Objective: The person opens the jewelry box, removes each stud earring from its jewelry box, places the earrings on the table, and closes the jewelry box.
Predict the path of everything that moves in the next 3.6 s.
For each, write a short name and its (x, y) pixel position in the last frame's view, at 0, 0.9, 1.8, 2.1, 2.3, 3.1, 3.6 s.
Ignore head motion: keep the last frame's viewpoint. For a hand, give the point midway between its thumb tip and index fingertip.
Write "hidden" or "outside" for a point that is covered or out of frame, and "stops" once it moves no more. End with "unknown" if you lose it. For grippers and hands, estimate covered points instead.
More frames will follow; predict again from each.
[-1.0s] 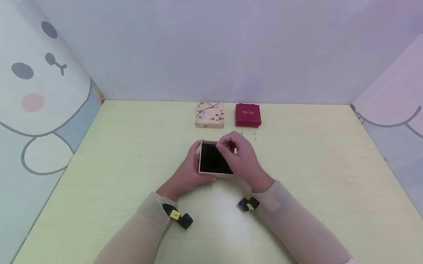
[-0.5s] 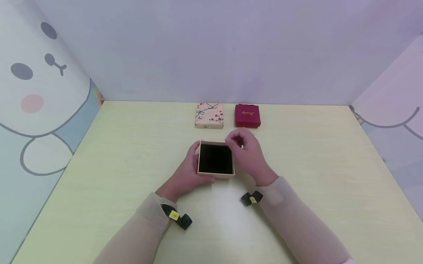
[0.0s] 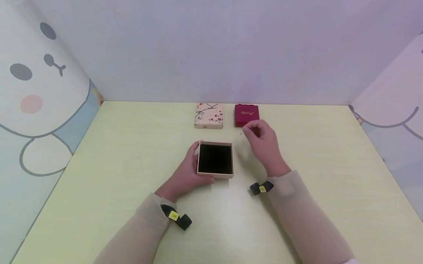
small stud earring: (243, 129) (245, 136) (243, 140) (242, 140) (242, 140) hidden hidden
right hand: (245, 127) (249, 134) (246, 139) (246, 139) (245, 139) (245, 135) (237, 123)

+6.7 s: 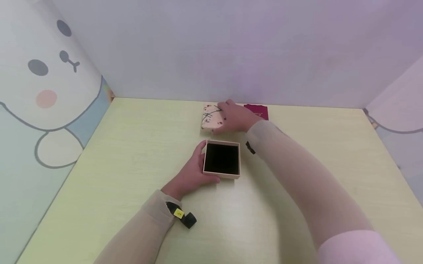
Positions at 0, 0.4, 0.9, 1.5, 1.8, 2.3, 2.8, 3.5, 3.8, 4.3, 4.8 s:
floral jewelry box lid: (215, 117) (223, 123) (233, 123) (238, 131) (236, 132) (225, 150) (224, 153) (220, 154) stops
jewelry box base with black lining: (222, 159) (222, 160) (222, 160) (223, 161) (223, 160) (213, 170) (207, 165) hidden hidden hidden hidden
right hand: (214, 119) (223, 124) (235, 124) (239, 131) (237, 134) (225, 152) (224, 156) (220, 156) stops

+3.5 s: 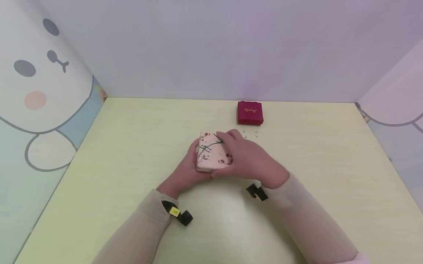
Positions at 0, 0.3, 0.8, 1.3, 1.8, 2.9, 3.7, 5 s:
floral jewelry box lid: (214, 153) (214, 152) (213, 152) (213, 151) (212, 152) (212, 151) (215, 149) (207, 124)
left hand: (210, 155) (209, 155) (208, 154) (207, 154) (206, 153) (204, 152) (206, 153) (201, 127)
right hand: (214, 154) (213, 155) (212, 154) (211, 154) (211, 155) (212, 154) (218, 152) (213, 126)

